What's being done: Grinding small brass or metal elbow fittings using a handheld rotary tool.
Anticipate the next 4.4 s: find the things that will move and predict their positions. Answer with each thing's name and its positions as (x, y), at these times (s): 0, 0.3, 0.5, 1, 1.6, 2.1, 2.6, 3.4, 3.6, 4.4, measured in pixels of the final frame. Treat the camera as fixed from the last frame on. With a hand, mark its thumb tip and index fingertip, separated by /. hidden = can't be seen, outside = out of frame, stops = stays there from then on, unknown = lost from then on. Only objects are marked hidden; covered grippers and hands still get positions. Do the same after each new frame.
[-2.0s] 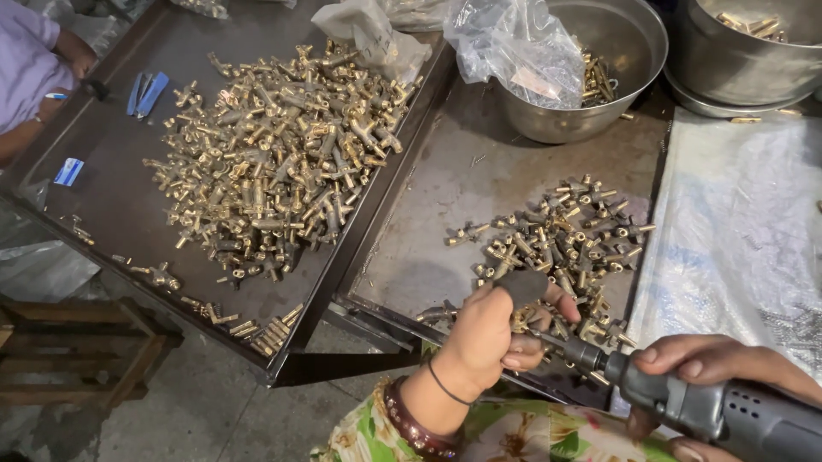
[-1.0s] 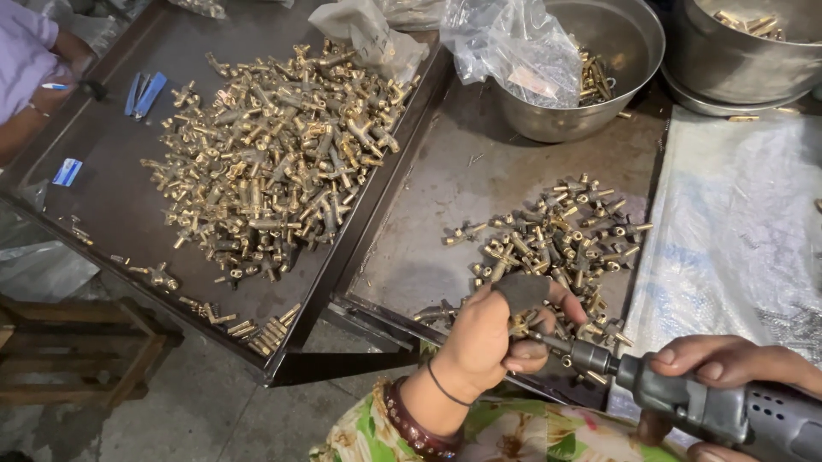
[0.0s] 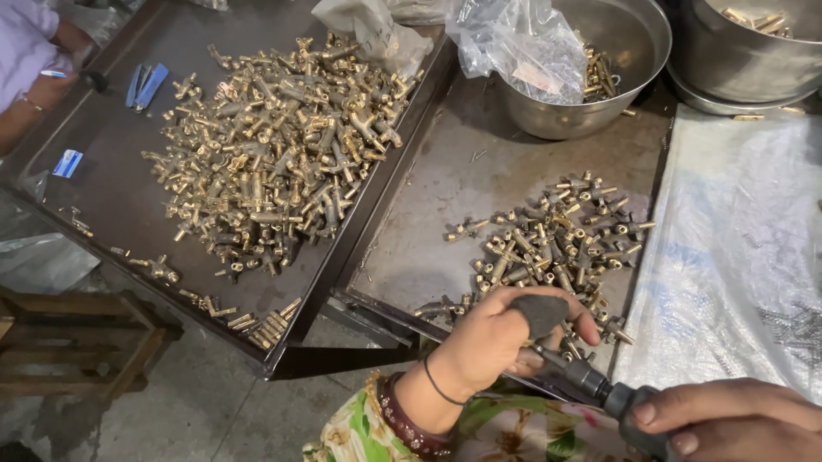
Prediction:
grey handheld rotary tool: (687, 436) (695, 423) (686, 424) (699, 398) (696, 403) (660, 432) (649, 430) (675, 423) (675, 421) (695, 393)
small brass fitting: (537, 341) (392, 178) hidden hidden hidden hidden hidden hidden hidden hidden
small brass fitting: (466, 228) (466, 228) (462, 224) (523, 291) (528, 310) (540, 322) (513, 299) hidden hidden hidden
small brass fitting: (434, 308) (434, 308) (434, 308) (434, 308) (434, 308) (434, 308) (462, 305) (503, 299) (526, 321) (516, 326)
left hand: (559, 303)/(584, 335) (399, 194)/(432, 185) (454, 224)/(466, 193) (524, 271)/(532, 265) (524, 261)/(555, 308) (547, 296)/(560, 317) (506, 279)/(531, 281) (505, 278)/(512, 273) (526, 284)/(547, 315) (504, 278)/(541, 298)
right hand: (692, 451)/(698, 443) (729, 390)/(700, 375) (715, 430)/(675, 393) (662, 420)/(688, 366) (659, 423)/(677, 369) outside/(615, 446) (642, 454)/(620, 426) (665, 447)/(656, 400) (655, 448)/(655, 400) (666, 432)/(687, 357)

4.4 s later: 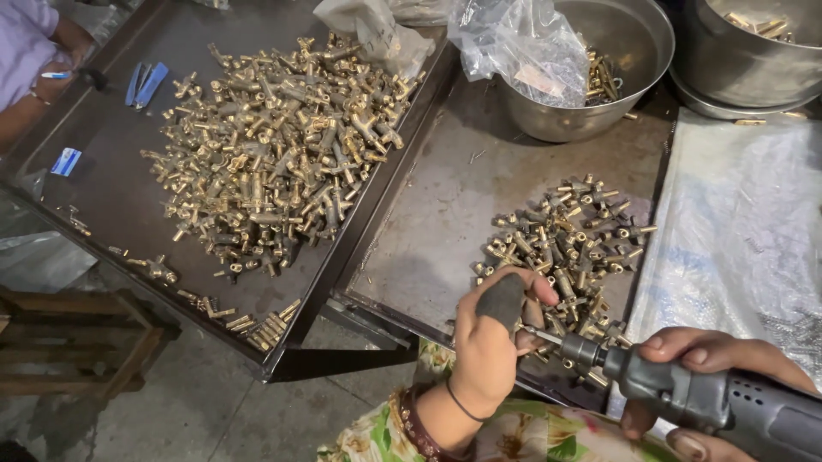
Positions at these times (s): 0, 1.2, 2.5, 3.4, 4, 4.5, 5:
grey handheld rotary tool: (700, 395) (692, 392) (710, 344) (741, 340) (723, 341) (696, 366) (679, 387)
small brass fitting: (520, 326) (133, 204) stops
small brass fitting: hidden (499, 243) (526, 318) hidden hidden hidden hidden
small brass fitting: hidden hidden hidden hidden (445, 250) (512, 300) (520, 314)
left hand: (508, 278)/(544, 298) (487, 266)/(493, 237) (510, 282)/(544, 290) (406, 209)/(405, 169) (441, 271)/(453, 241) (513, 272)/(518, 273) (517, 264)/(541, 308)
right hand: (670, 435)/(692, 360) (665, 415)/(682, 351) (702, 360)/(671, 304) (731, 363)/(728, 315) (705, 367)/(708, 312) (663, 397)/(681, 338) (645, 411)/(659, 352)

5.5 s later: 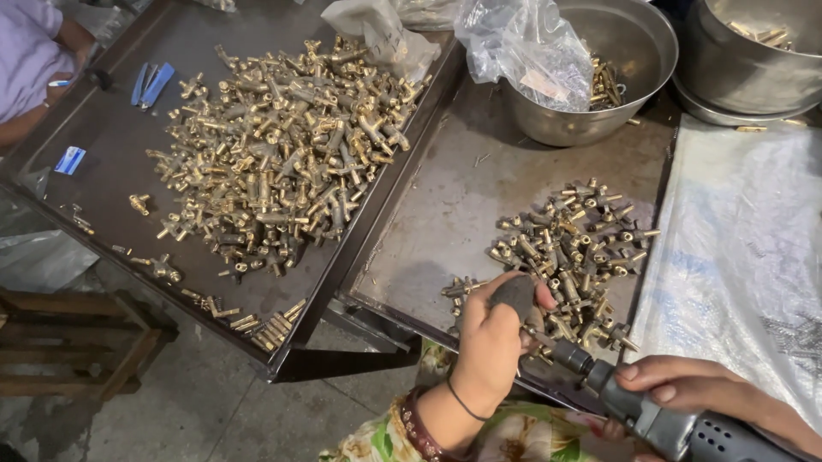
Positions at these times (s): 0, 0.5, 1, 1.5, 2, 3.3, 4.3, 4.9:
grey handheld rotary tool: (678, 424) (696, 399) (686, 401) (672, 398) (688, 402) (707, 416) (716, 403) (712, 410)
small brass fitting: (527, 327) (371, 177) (114, 156) stops
small brass fitting: (462, 287) (462, 287) (450, 254) (519, 318) (518, 316) (526, 326) (535, 331) (531, 334)
left hand: (518, 295)/(542, 306) (314, 192)/(356, 163) (459, 276)/(467, 253) (525, 276)/(547, 313) (505, 265)/(551, 309) (532, 275)/(565, 315) (534, 292)/(562, 306) (536, 291)/(567, 305)
right hand: (694, 435)/(657, 391) (658, 423)/(685, 362) (648, 419)/(673, 363) (637, 416)/(654, 363) (652, 425)/(668, 371) (674, 443)/(691, 376) (683, 429)/(703, 361) (677, 440)/(695, 374)

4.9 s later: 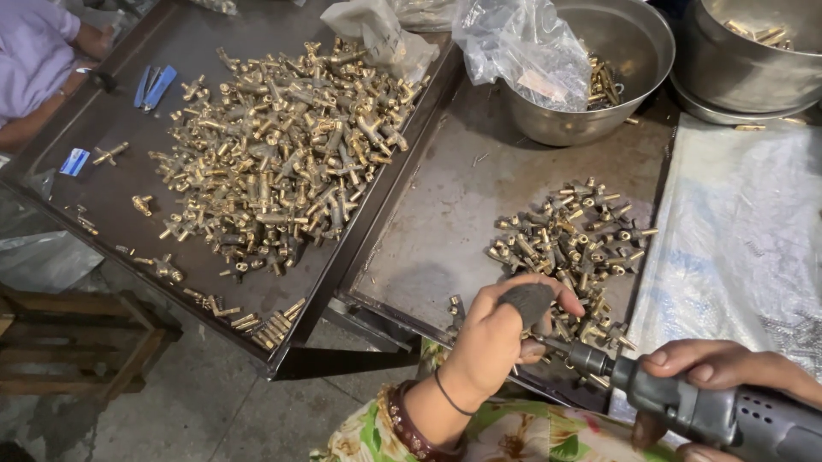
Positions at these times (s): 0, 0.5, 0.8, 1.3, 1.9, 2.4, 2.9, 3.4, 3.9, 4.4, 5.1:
grey handheld rotary tool: (713, 411) (706, 424) (714, 409) (724, 374) (744, 392) (707, 397) (714, 374) (714, 377) (714, 381) (723, 388) (714, 395)
small brass fitting: (532, 334) (539, 333) (528, 330) (649, 373) (579, 341) (538, 322) (533, 323) (534, 326) (533, 330) (531, 325) (574, 340)
left hand: (537, 291)/(567, 305) (533, 311)/(568, 314) (537, 288)/(568, 313) (695, 431)/(693, 321) (750, 448)/(741, 341) (540, 276)/(566, 308) (530, 281)/(564, 297) (526, 300)/(558, 301) (527, 300)/(560, 304) (527, 278)/(557, 299) (626, 383)/(647, 315)
right hand: (678, 441)/(696, 375) (692, 442)/(680, 386) (678, 433)/(697, 371) (734, 354)/(748, 304) (725, 381)/(736, 336) (670, 421)/(691, 362) (698, 415)/(700, 345) (694, 408)/(694, 341) (697, 412)/(690, 345) (695, 424)/(705, 351) (672, 393)/(671, 348)

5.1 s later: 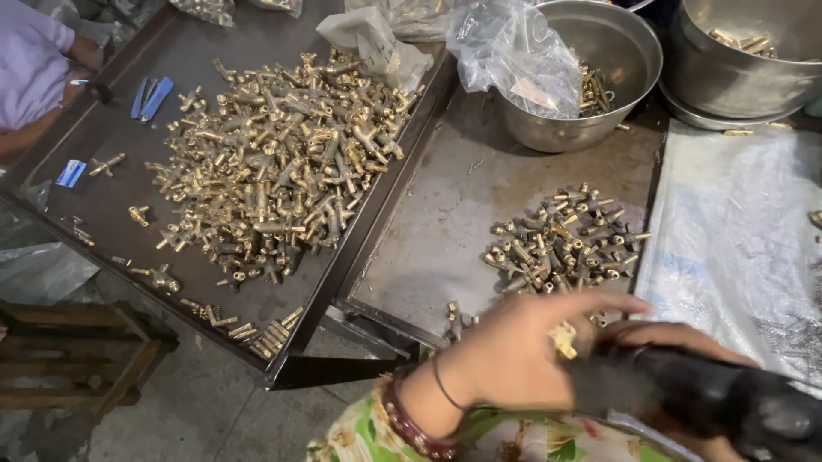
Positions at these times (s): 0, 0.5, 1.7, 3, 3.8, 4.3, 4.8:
grey handheld rotary tool: (700, 391) (685, 400) (711, 375) (701, 378) (677, 383) (670, 382) (681, 383)
small brass fitting: (563, 340) (651, 406) (526, 327) (433, 228) hidden hidden hidden
small brass fitting: (453, 320) (453, 320) (453, 320) (453, 320) (431, 299) (429, 277) (517, 322)
left hand: (614, 381)/(633, 313) (690, 455)/(705, 361) (525, 282)/(565, 297) (420, 236)/(440, 211) (426, 299)/(438, 271) (418, 297)/(430, 262) (521, 275)/(536, 295)

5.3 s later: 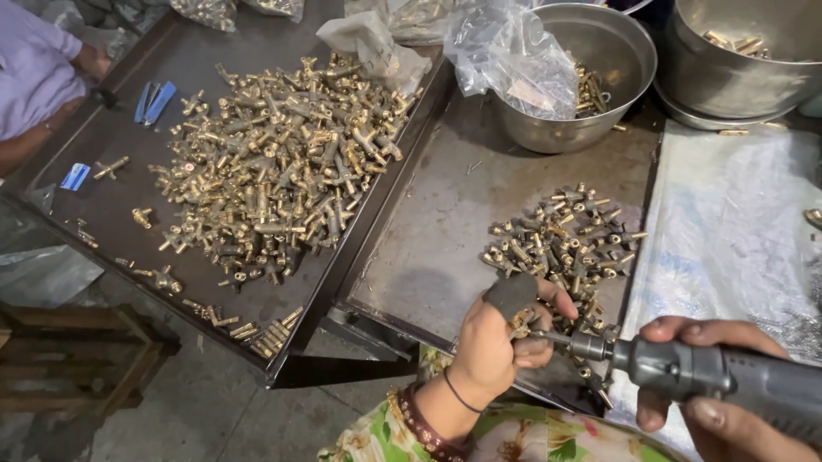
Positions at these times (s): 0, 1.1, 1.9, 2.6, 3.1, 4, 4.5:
grey handheld rotary tool: (709, 372) (713, 347) (680, 361) (682, 386) (683, 408) (693, 403) (682, 396)
small brass fitting: hidden (476, 338) (450, 251) (523, 319) (525, 327) (445, 246) hidden
left hand: (517, 276)/(556, 312) (458, 326)/(480, 305) (448, 262)/(456, 239) (507, 269)/(546, 310) (519, 281)/(550, 308) (419, 253)/(446, 233) (461, 322)/(472, 302)
right hand: (691, 411)/(688, 342) (710, 370)/(696, 317) (661, 396)/(661, 336) (658, 419)/(666, 353) (647, 429)/(664, 374) (653, 426)/(670, 365) (659, 428)/(678, 365)

